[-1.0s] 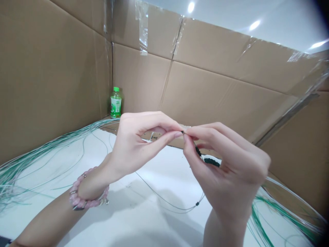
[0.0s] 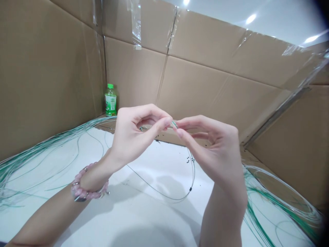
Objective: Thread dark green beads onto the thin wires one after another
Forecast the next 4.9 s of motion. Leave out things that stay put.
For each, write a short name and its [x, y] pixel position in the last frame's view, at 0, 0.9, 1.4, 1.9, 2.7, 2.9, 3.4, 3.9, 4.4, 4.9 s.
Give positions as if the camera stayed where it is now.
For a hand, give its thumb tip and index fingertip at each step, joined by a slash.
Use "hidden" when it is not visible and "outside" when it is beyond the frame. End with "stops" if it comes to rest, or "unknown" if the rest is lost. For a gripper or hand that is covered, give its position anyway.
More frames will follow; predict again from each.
thin green and white wires strung with beads: [191, 189] [219, 208] [248, 214] [219, 198] [191, 189] [191, 188] [191, 193] [191, 190] [187, 187] [186, 187]
left hand: [172, 121]/[172, 124] [193, 141]/[195, 149] unknown
right hand: [179, 132]/[177, 129] [221, 122]/[223, 125] [244, 120]/[258, 135] [217, 122]/[221, 125] [176, 135]/[179, 131] [176, 135]/[179, 131] [179, 137]/[178, 137] [180, 136]/[177, 135] [173, 130]/[173, 129] [172, 126]/[174, 129]

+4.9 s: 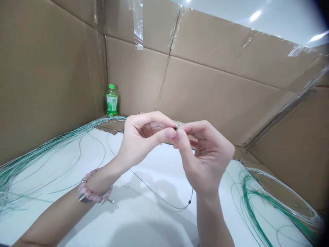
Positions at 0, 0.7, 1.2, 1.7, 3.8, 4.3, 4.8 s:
thin green and white wires strung with beads: [190, 202] [192, 204] [192, 201] [191, 204] [240, 226] [248, 222] [222, 206]
right hand: [175, 134]/[177, 138] [186, 136]/[181, 143] [186, 137]/[181, 144] [186, 137]/[181, 145] [244, 129]/[250, 134] [258, 128]/[262, 136] [220, 128]/[223, 132]

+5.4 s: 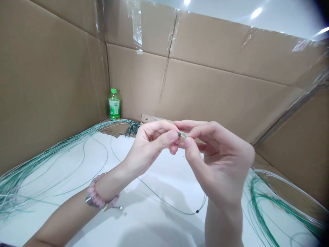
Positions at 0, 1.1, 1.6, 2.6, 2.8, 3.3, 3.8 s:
thin green and white wires strung with beads: [197, 211] [197, 208] [196, 207] [191, 198] [191, 203] [193, 204] [193, 206]
dark green bead: [179, 134] [179, 134] [178, 132] [174, 129] [176, 130] [179, 132] [179, 132]
left hand: [179, 130]/[183, 137] [178, 133]/[182, 136] [176, 131]/[182, 134] [174, 127]/[178, 130] [176, 128]/[180, 132] [180, 130]/[182, 135] [181, 131]/[182, 135]
right hand: [183, 142]/[184, 143] [181, 145]/[182, 142] [180, 145]/[181, 141] [181, 137]/[182, 129] [181, 138]/[180, 135] [187, 137]/[181, 141] [188, 139]/[182, 143]

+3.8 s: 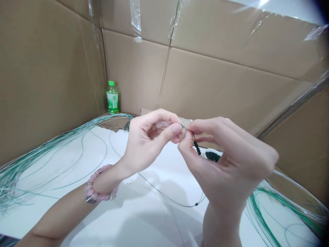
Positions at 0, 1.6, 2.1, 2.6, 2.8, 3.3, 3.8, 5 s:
thin green and white wires strung with beads: [196, 204] [227, 201] [249, 206] [226, 207] [219, 209] [197, 210] [195, 215] [189, 205]
dark green bead: hidden hidden hidden [202, 127] [191, 122] [184, 130] [185, 134] [182, 128]
right hand: [191, 133]/[185, 137] [249, 121]/[251, 121] [256, 121]/[260, 131] [234, 119]/[238, 124] [214, 125]/[214, 124] [185, 138]/[188, 138] [187, 142]/[191, 143] [189, 136]/[188, 129]

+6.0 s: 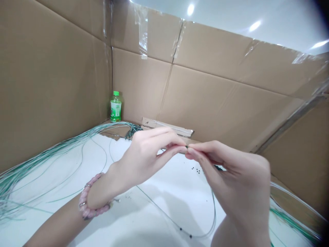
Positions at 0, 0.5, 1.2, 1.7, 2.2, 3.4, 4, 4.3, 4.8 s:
thin green and white wires strung with beads: [190, 236] [191, 244] [201, 220] [248, 233] [214, 228] [207, 172] stops
dark green bead: hidden hidden hidden hidden [200, 139] [184, 142] stops
right hand: [192, 150]/[190, 154] [185, 151]/[183, 150] [231, 143]/[230, 148] [272, 150]/[275, 156] [242, 144]/[242, 148] [191, 149]/[187, 153] stops

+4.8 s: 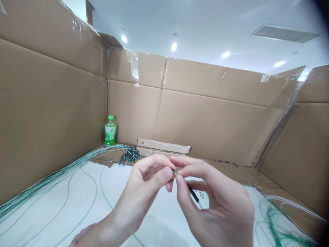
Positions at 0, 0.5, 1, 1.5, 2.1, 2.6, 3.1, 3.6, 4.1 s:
thin green and white wires strung with beads: [200, 205] [199, 203] [177, 173] [177, 174] [179, 178] [179, 178] [194, 239] outside outside
left hand: [176, 166]/[175, 174] [175, 168]/[176, 173] [173, 172]/[177, 170] [171, 168]/[175, 169] [177, 172]/[179, 174] [176, 172]/[179, 175] [176, 168]/[178, 173] [170, 162]/[174, 167] [174, 161]/[177, 168]
right hand: [180, 178]/[177, 184] [181, 176]/[176, 181] [182, 174]/[176, 182] [185, 171]/[183, 179] [190, 176]/[186, 188] [188, 179]/[184, 186] [182, 177]/[182, 185] [178, 169]/[179, 157] [178, 169]/[182, 148]

